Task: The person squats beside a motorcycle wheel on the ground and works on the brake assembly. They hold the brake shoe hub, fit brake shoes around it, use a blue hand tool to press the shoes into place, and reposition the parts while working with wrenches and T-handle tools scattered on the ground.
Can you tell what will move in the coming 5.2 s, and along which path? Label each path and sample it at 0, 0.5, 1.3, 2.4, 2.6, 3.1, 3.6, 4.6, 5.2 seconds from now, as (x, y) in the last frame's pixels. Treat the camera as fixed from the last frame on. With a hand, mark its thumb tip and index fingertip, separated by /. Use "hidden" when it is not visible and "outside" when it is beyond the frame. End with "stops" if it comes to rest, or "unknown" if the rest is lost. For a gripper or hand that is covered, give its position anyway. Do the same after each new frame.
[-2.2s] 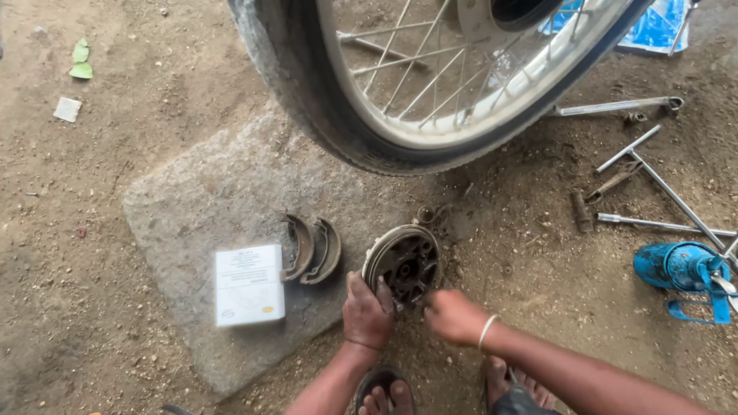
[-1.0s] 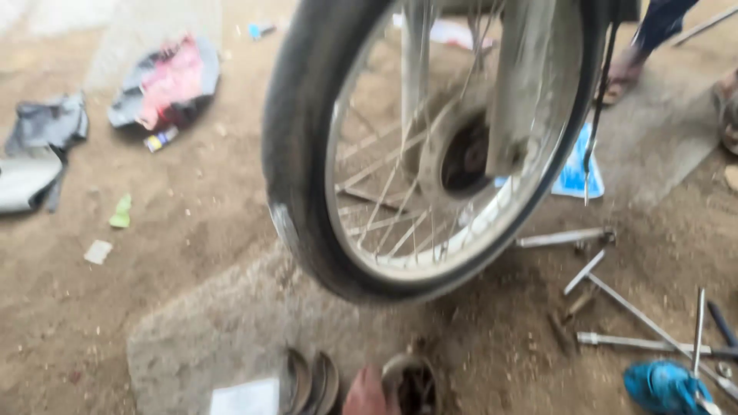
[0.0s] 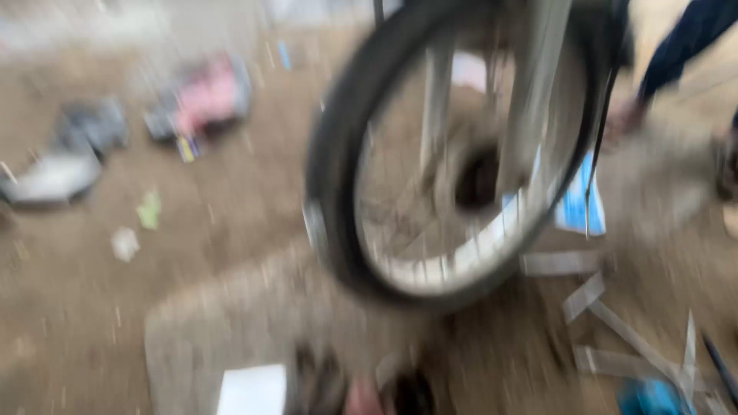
round metal brake backing plate: (416, 383) (414, 376) (412, 362) (416, 374) (407, 374) (407, 356) (424, 358) (433, 359) (414, 355)
thin metal scraping tool: hidden (438, 412) (433, 404) (436, 406) (436, 406) (429, 376) (440, 384) (447, 403) (459, 404)
right hand: (429, 408)/(432, 401) outside outside/(443, 408) outside outside (449, 397)/(443, 386) (455, 397)/(457, 404) outside outside/(460, 409)

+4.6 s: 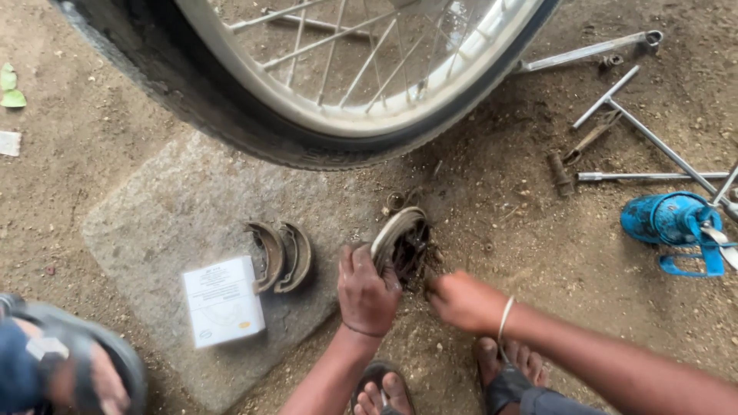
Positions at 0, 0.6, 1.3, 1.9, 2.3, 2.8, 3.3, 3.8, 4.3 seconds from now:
round metal brake backing plate: (402, 248) (383, 242) (388, 242) (402, 247) stops
thin metal scraping tool: (426, 280) (438, 280) (429, 261) (435, 266) (433, 270) (432, 281) (433, 276) (432, 265) (429, 271)
left hand: (385, 254)/(371, 245) (357, 226)/(351, 239) (366, 248)/(356, 251) (388, 260)/(369, 251) (389, 263)/(374, 251) (388, 264)/(372, 251) (395, 266)/(375, 248) (389, 260)/(376, 250) (389, 263)/(374, 250)
right hand: (438, 295)/(438, 295) (447, 291)/(440, 283) (443, 281)/(443, 271) (450, 289)/(451, 278) (449, 302)/(445, 289) (448, 311)/(449, 297) (445, 304)/(445, 291) (448, 298)/(445, 282) (445, 298)/(446, 286)

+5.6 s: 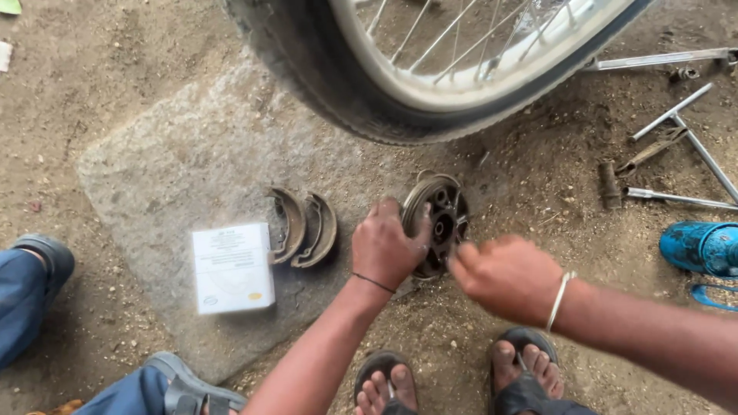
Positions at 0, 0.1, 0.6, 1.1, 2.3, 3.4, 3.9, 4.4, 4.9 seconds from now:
thin metal scraping tool: (453, 248) (459, 259) (448, 236) (452, 253) (462, 260) (452, 269) (451, 269) (451, 273) (435, 276)
left hand: (423, 209)/(399, 216) (424, 211)/(401, 214) (426, 217)/(402, 208) (430, 218)/(402, 197) (428, 222)/(400, 216) (424, 227)/(406, 234) stops
right hand: (470, 273)/(465, 261) (474, 290)/(473, 277) (467, 274)/(470, 265) (465, 282)/(473, 273) (470, 283)/(473, 274) (460, 301)/(459, 293) (465, 304)/(464, 292) (450, 297)/(446, 292) (445, 293)/(451, 294)

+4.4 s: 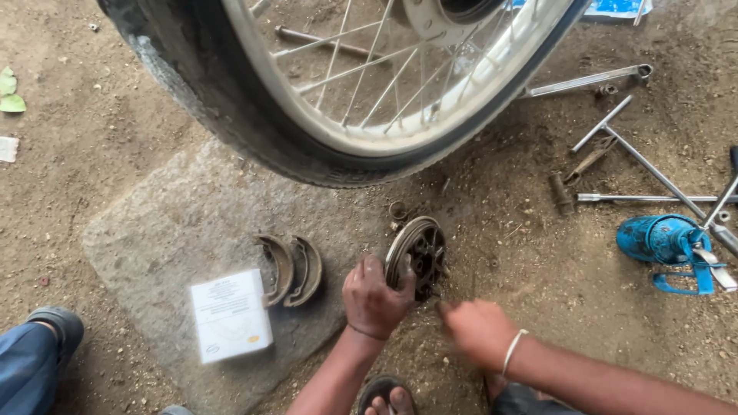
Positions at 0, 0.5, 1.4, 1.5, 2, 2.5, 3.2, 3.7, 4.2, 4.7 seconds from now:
round metal brake backing plate: (416, 257) (418, 257) (418, 260) (416, 259) (414, 255) (457, 238) (516, 173) (481, 164) (512, 150) (517, 145)
thin metal scraping tool: (439, 302) (424, 307) (428, 303) hidden hidden hidden (563, 173) (539, 175) (549, 191) (530, 187)
left hand: (404, 259)/(387, 269) (406, 260)/(386, 268) (402, 263)/(382, 265) (400, 262)/(381, 267) (394, 260)/(375, 269) (452, 238)/(423, 236) (496, 178)/(483, 164) (462, 175)/(432, 157) (490, 164)/(461, 147) (499, 160)/(471, 146)
right hand: (440, 327)/(437, 321) (434, 324)/(441, 323) (435, 320)/(445, 322) (432, 314)/(442, 316) (434, 310)/(433, 299) (493, 279)/(489, 269) (575, 189)/(573, 187) (558, 202)/(547, 189) (560, 207)/(545, 188) (545, 199)/(531, 188)

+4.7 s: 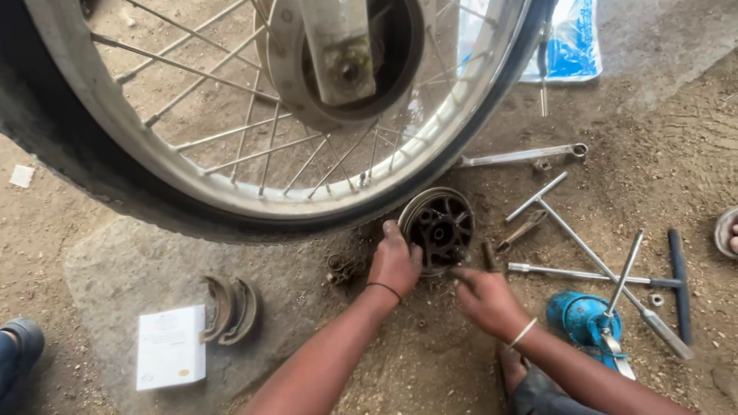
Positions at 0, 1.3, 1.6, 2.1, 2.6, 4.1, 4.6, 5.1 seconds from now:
round metal brake backing plate: (437, 231) (459, 227) (463, 233) (417, 236) (421, 236) (417, 232) (413, 236) (413, 238)
thin metal scraping tool: (449, 271) (472, 264) (464, 271) (455, 268) (458, 277) (430, 261) (431, 235) (431, 262)
left hand: (416, 244)/(394, 227) (434, 241)/(420, 231) (440, 243)/(424, 228) (402, 256)/(376, 247) (410, 213)/(376, 197) (433, 197)/(410, 200) (435, 202)/(413, 199) (433, 204)/(410, 202)
right hand: (457, 286)/(452, 271) (478, 294)/(477, 281) (472, 283)/(462, 275) (470, 283)/(471, 276) (471, 292)/(471, 284) (439, 260)/(429, 254) (447, 250)/(439, 248) (446, 273)/(437, 266)

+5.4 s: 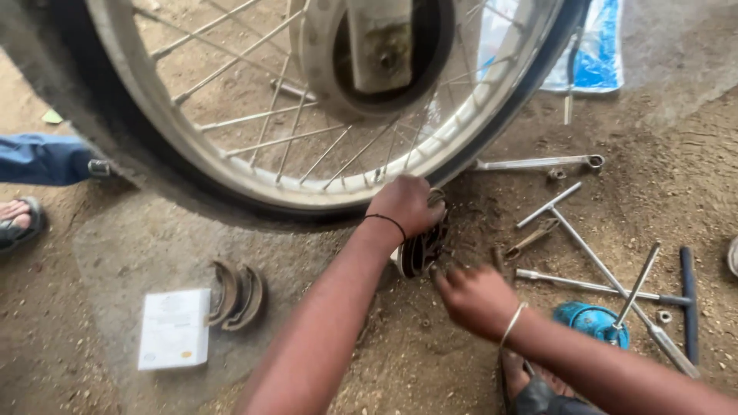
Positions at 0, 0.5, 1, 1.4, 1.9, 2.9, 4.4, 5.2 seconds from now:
round metal brake backing plate: (423, 239) (418, 246) (415, 244) (417, 244) (418, 244) (419, 244) (409, 250) (410, 252)
thin metal scraping tool: (435, 271) (432, 266) (427, 267) (427, 278) (428, 270) (425, 284) (397, 295) (405, 304)
left hand: (444, 208)/(419, 203) (434, 216)/(410, 214) (425, 226)/(408, 217) (428, 223)/(407, 212) (431, 221)/(408, 218) (433, 223)/(410, 217) (403, 246)/(387, 243) (404, 240)/(388, 236)
right hand: (449, 277)/(444, 271) (439, 282)/(439, 273) (430, 281)/(436, 284) (436, 291)/(437, 280) (437, 288)/(437, 281) (436, 286)/(420, 278) (412, 310)/(399, 294) (419, 316)/(409, 305)

